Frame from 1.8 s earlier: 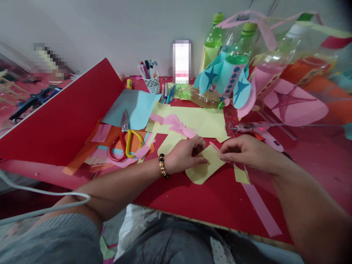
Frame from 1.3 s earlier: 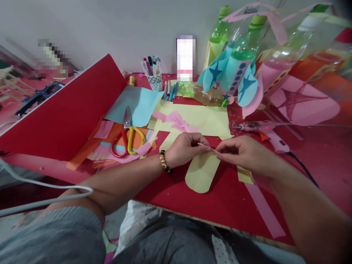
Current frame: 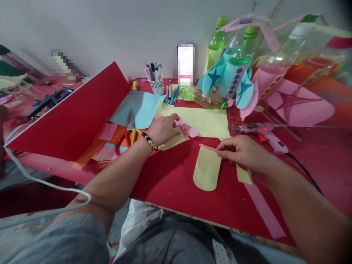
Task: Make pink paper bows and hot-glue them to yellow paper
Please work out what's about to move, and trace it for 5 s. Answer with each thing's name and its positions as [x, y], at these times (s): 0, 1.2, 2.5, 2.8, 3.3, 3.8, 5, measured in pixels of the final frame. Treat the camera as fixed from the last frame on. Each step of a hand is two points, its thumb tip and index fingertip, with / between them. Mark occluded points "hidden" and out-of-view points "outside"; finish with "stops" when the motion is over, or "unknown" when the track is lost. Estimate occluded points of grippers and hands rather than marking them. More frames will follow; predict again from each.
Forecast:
yellow rounded paper with pink edge: [207, 168] [196, 155] [194, 163] [193, 162] [195, 165] [196, 166] [206, 164]
yellow rounded paper with pink edge: [174, 139] [195, 152] [193, 161] [193, 161] [194, 164] [195, 164] [206, 164]
left hand: [179, 131]/[179, 122] [200, 136]/[202, 128] [206, 143]/[205, 128] [206, 143]/[204, 128] [209, 146]/[207, 129] [208, 145]/[206, 128] [169, 99]/[171, 110]
right hand: [217, 153]/[218, 157] [213, 149]/[218, 149] [208, 153]/[214, 157] [206, 155]/[215, 163] [206, 153]/[216, 161] [208, 153]/[216, 160] [216, 152]/[223, 158]

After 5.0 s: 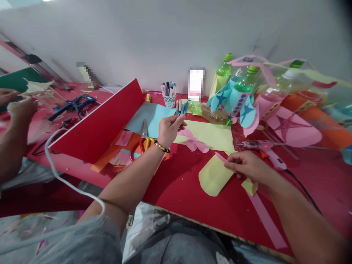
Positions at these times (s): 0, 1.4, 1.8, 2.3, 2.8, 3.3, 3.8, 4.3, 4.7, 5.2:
yellow rounded paper with pink edge: [216, 175] [202, 132] [201, 132] [201, 132] [201, 132] [201, 132] [201, 132] [201, 132] hidden hidden
yellow rounded paper with pink edge: [215, 174] [203, 131] [201, 131] [201, 131] [201, 131] [201, 131] [201, 131] [201, 131] hidden hidden
long straight pink paper strip: [266, 219] [266, 219] [266, 219] [266, 219] [266, 219] [266, 219] [250, 229] [221, 124] [208, 134] [208, 134]
small yellow paper scrap: [250, 187] [250, 187] [250, 187] [250, 187] [249, 186] [291, 178] stops
short pink paper piece: [202, 147] [188, 140] [188, 141] [186, 138] [196, 154] [197, 157] [197, 158] [198, 156] stops
left hand: [186, 116]/[185, 124] [182, 136]/[187, 134] [179, 137]/[184, 133] [182, 137]/[187, 132] [192, 149]/[198, 147] [193, 154]/[199, 151] [193, 154]/[200, 152] [188, 133]/[187, 136] [178, 133]/[179, 130] [174, 132]/[179, 129]
right hand: [224, 164]/[230, 170] [215, 134]/[217, 131] [198, 150]/[203, 147] [213, 142]/[216, 143] [255, 183]/[250, 169] [281, 204]/[287, 192] [273, 262]/[257, 240] [222, 130]/[222, 125] [196, 161]/[196, 153] [198, 159]/[197, 154]

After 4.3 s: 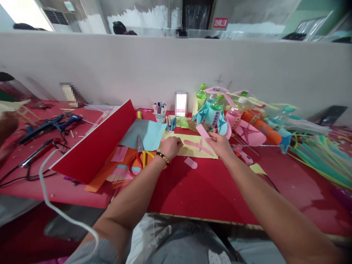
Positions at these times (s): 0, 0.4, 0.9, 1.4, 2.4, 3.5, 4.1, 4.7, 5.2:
long straight pink paper strip: [205, 135] [197, 144] stops
short pink paper piece: [191, 163] [190, 163] [188, 163] [199, 165] [244, 197] [228, 203] stops
pink paper strip with rounded ends: [171, 143] [172, 143] [173, 145] [168, 132] [214, 177] [218, 175] stops
tiny pink paper rectangle: hidden hidden hidden hidden [157, 168] [157, 168] [157, 168] [158, 172] [178, 173]
left hand: [181, 144]/[180, 146] [171, 145]/[172, 143] [168, 145]/[172, 141] [163, 131]/[165, 127] [194, 185]/[191, 167] [208, 208]/[206, 183] outside [152, 177]/[157, 173] [158, 184]/[163, 174]
right hand: [207, 139]/[206, 135] [190, 167]/[189, 161] [191, 166]/[189, 161] [201, 169]/[198, 163] [249, 189]/[246, 183] [232, 192]/[223, 179] stops

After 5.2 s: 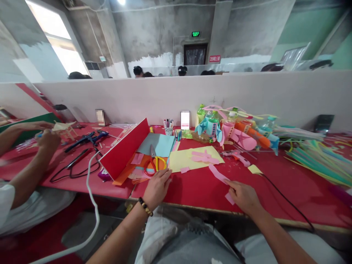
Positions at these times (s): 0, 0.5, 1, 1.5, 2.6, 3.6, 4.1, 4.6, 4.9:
short pink paper piece: [230, 198] [230, 198] [230, 198] [232, 177] [224, 173] [220, 183] hidden hidden hidden
pink hot glue gun: [237, 155] [237, 155] [237, 155] [237, 155] [237, 155] [237, 158] [243, 157] [239, 163] [237, 162]
tiny pink paper rectangle: [185, 169] [184, 160] [182, 158] stops
left hand: [169, 178]/[173, 171] [183, 167]/[182, 157] [199, 167]/[199, 161] [225, 195]/[224, 181] [219, 185]/[220, 188] [220, 188]/[223, 182] [223, 193]/[224, 187] [218, 185]/[215, 186] [216, 181]/[215, 183]
right hand: [233, 187]/[224, 180] [233, 187]/[224, 180] [233, 187]/[224, 180] [234, 169]/[229, 165] [228, 171]/[226, 166] [245, 165]/[242, 159] [247, 160]/[244, 160] [236, 168]/[237, 173] [235, 168]/[240, 174]

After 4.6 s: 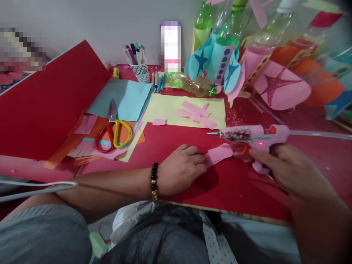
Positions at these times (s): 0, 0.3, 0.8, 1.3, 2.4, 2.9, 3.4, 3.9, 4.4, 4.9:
short pink paper piece: hidden hidden hidden hidden [218, 165] [210, 150] [213, 154] [216, 156] [222, 164] [223, 168]
pink paper strip with rounded ends: [218, 155] [220, 159] [220, 158] [218, 155] [210, 149] [222, 167] [223, 167] [223, 167] stops
pink hot glue gun: [257, 139] [252, 138] [250, 140] [249, 139] [238, 143] [245, 140] stops
left hand: [205, 173]/[202, 172] [204, 167]/[203, 167] [206, 174]/[214, 167] [206, 174]/[215, 167] [204, 173]/[215, 169] [206, 173]/[214, 158] [206, 174]/[218, 163] [207, 177]/[216, 163] [208, 177]/[213, 168] [214, 194]/[223, 180]
right hand: [249, 150]/[244, 154] [246, 148]/[249, 155] [245, 150]/[244, 156] [242, 150]/[237, 147] [235, 156]/[228, 155] [241, 149]/[231, 156] [241, 148]/[233, 158] [241, 148]/[233, 156] [244, 145]/[238, 152] [242, 146]/[238, 156]

